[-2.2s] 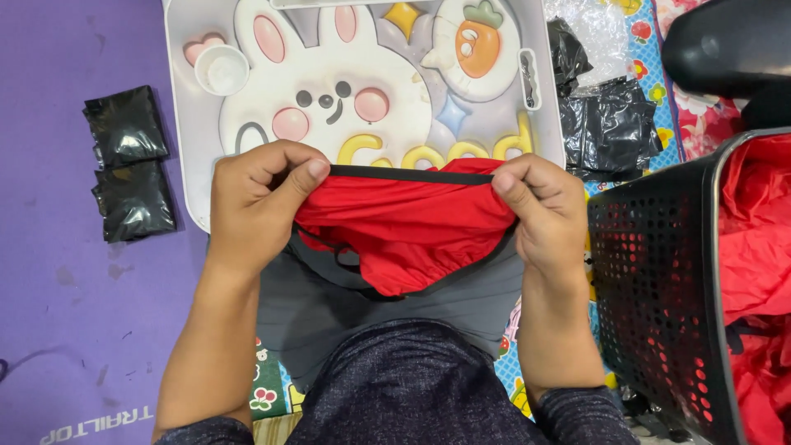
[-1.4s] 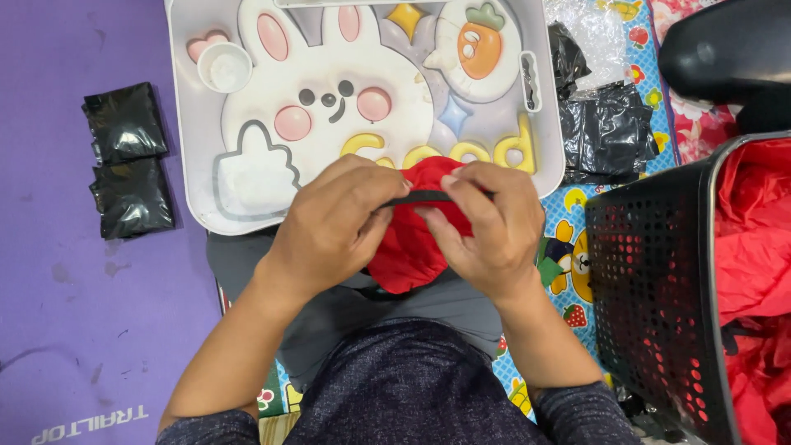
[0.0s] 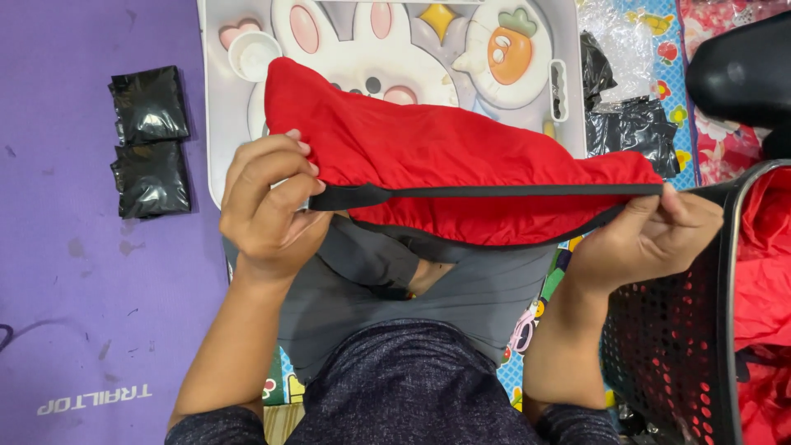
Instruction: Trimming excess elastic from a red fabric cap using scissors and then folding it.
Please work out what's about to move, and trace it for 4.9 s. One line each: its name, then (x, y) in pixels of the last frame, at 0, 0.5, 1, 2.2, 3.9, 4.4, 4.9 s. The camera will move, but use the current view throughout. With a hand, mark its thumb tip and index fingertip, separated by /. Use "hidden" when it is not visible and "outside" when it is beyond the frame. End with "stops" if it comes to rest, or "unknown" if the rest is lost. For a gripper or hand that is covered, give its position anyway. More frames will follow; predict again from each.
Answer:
red fabric cap with black elastic: (445, 167) (432, 177) (388, 169) (405, 162) (359, 141) (336, 94) (364, 87)
left hand: (336, 165)/(315, 185) (386, 207)/(388, 165) (416, 202)/(406, 193) (367, 177)/(392, 174) unknown
right hand: (655, 183)/(663, 202) (575, 169)/(589, 170) (439, 203)/(443, 205) (510, 174)/(505, 184) (691, 165)/(698, 147) (598, 132)/(614, 116) (476, 167)/(477, 143)

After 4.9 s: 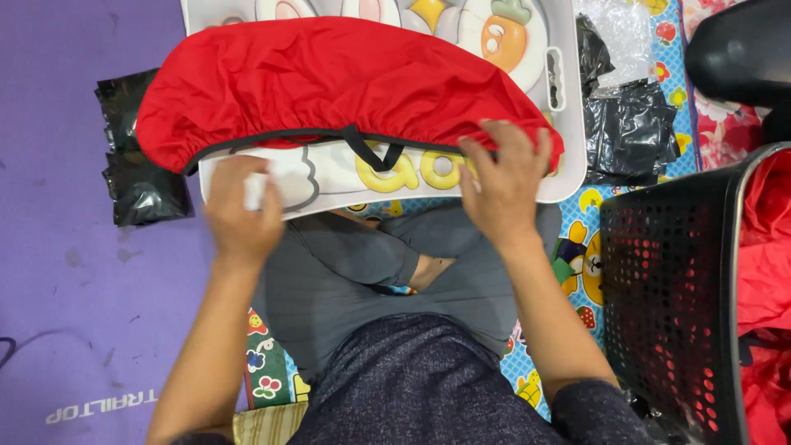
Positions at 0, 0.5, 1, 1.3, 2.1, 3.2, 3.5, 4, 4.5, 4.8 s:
red fabric cap with black elastic: (346, 84) (331, 81) (325, 67) (329, 64) (322, 65) (328, 71) (329, 74) (331, 73) (331, 71) (320, 70)
left hand: (273, 175)/(267, 159) (392, 168)/(391, 148) (385, 127)/(380, 108) (375, 134)/(370, 114) (360, 133)/(350, 107) (340, 139)/(332, 112) (351, 136)/(348, 123) (341, 130)/(343, 118) (383, 151)/(355, 126) (362, 138)/(334, 132)
right hand: (464, 160)/(464, 136) (427, 116)/(421, 111) (419, 135)/(413, 129) (439, 136)/(433, 134) (461, 132)/(474, 122) (499, 153)/(510, 150) (498, 167)/(506, 167) (496, 179)/(499, 185) (489, 193)/(488, 187) (466, 194)/(463, 193)

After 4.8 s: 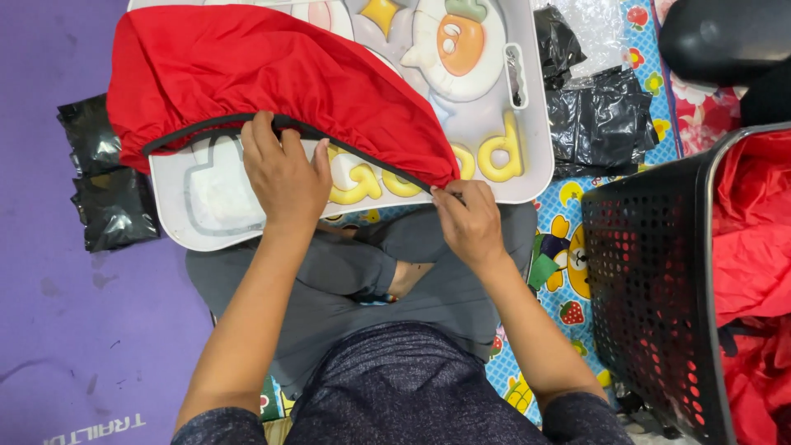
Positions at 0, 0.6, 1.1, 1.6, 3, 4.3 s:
red fabric cap with black elastic: (274, 72) (275, 69) (281, 75) (281, 76) (322, 122) (346, 115)
left hand: (328, 138)/(297, 135) (414, 174)/(362, 128) (425, 179)/(359, 130) (422, 176)/(364, 125) (372, 177)/(372, 178) (374, 32)/(370, 36)
right hand: (438, 190)/(434, 190) (441, 155)/(450, 150) (439, 88)/(448, 85) (462, 122)/(475, 111) (469, 164)/(458, 147) (391, 186)/(382, 161)

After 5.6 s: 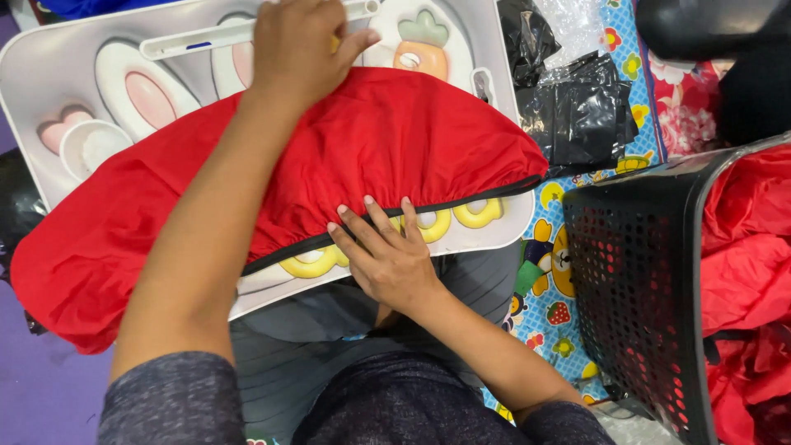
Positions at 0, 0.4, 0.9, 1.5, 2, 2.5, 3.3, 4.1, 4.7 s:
red fabric cap with black elastic: (303, 167) (285, 175) (309, 166) (305, 184) (312, 178) (295, 192) (283, 210) stops
left hand: (372, 39)/(335, 41) (262, 81)/(234, 88) (197, 140)/(178, 139) (140, 204)/(136, 208) (122, 215)/(120, 210) (136, 321)/(134, 313) (210, 361)/(133, 364) (135, 352)/(106, 349) (108, 351)/(97, 356)
right hand: (348, 250)/(334, 222) (348, 253)/(331, 229) (369, 243)/(358, 224) (375, 234)/(365, 220) (331, 260)/(314, 242) (324, 267)/(305, 249) (329, 258)/(310, 243) (326, 255)/(307, 239) (321, 260)/(304, 245)

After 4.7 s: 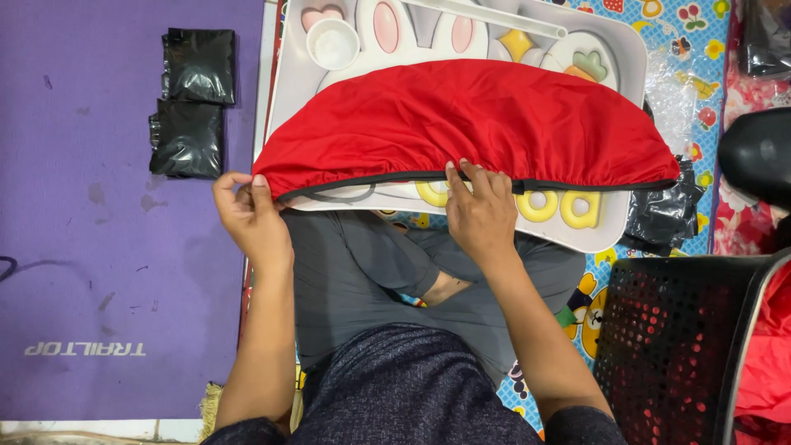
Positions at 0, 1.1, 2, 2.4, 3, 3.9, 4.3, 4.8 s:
red fabric cap with black elastic: (460, 121) (456, 115) (441, 98) (442, 93) (440, 102) (474, 113) (490, 113) (501, 129)
left hand: (258, 177)/(249, 176) (280, 150)/(263, 124) (362, 163)/(350, 116) (289, 133)/(268, 100) (238, 94)/(239, 98) (263, 143)/(238, 116) (281, 144)/(275, 122) (295, 150)/(284, 146)
right hand: (453, 187)/(448, 167) (380, 106)/(369, 80) (325, 66)/(314, 42) (385, 41)/(381, 1) (495, 130)/(504, 90) (641, 225)/(650, 222) (658, 236)/(660, 237) (666, 248)/(685, 253)

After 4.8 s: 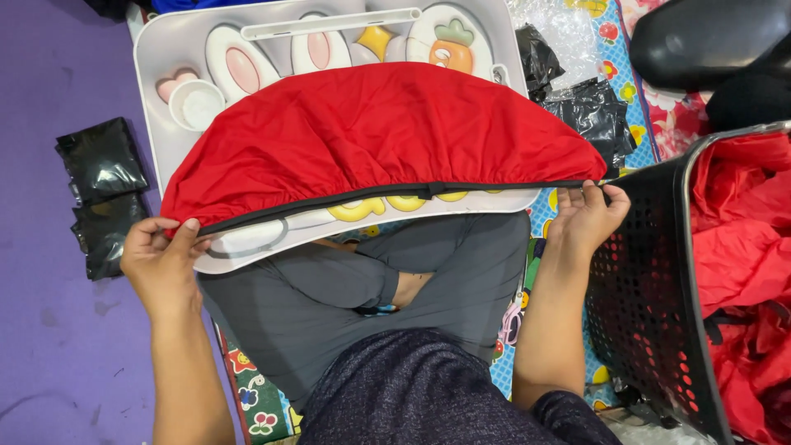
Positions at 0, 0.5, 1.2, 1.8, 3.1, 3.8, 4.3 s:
red fabric cap with black elastic: (381, 133) (458, 122) (369, 129) (360, 139) (341, 133) (347, 130) (346, 126)
left hand: (189, 224)/(175, 224) (272, 193)/(274, 184) (276, 182)/(291, 192) (254, 184)/(234, 181) (365, 180)/(317, 139) stops
right hand: (590, 187)/(609, 186) (629, 132)/(672, 123) (301, 204)/(300, 198) (397, 189)/(398, 177) (394, 106)/(400, 87) (417, 52)/(425, 41) (374, 168)/(381, 115)

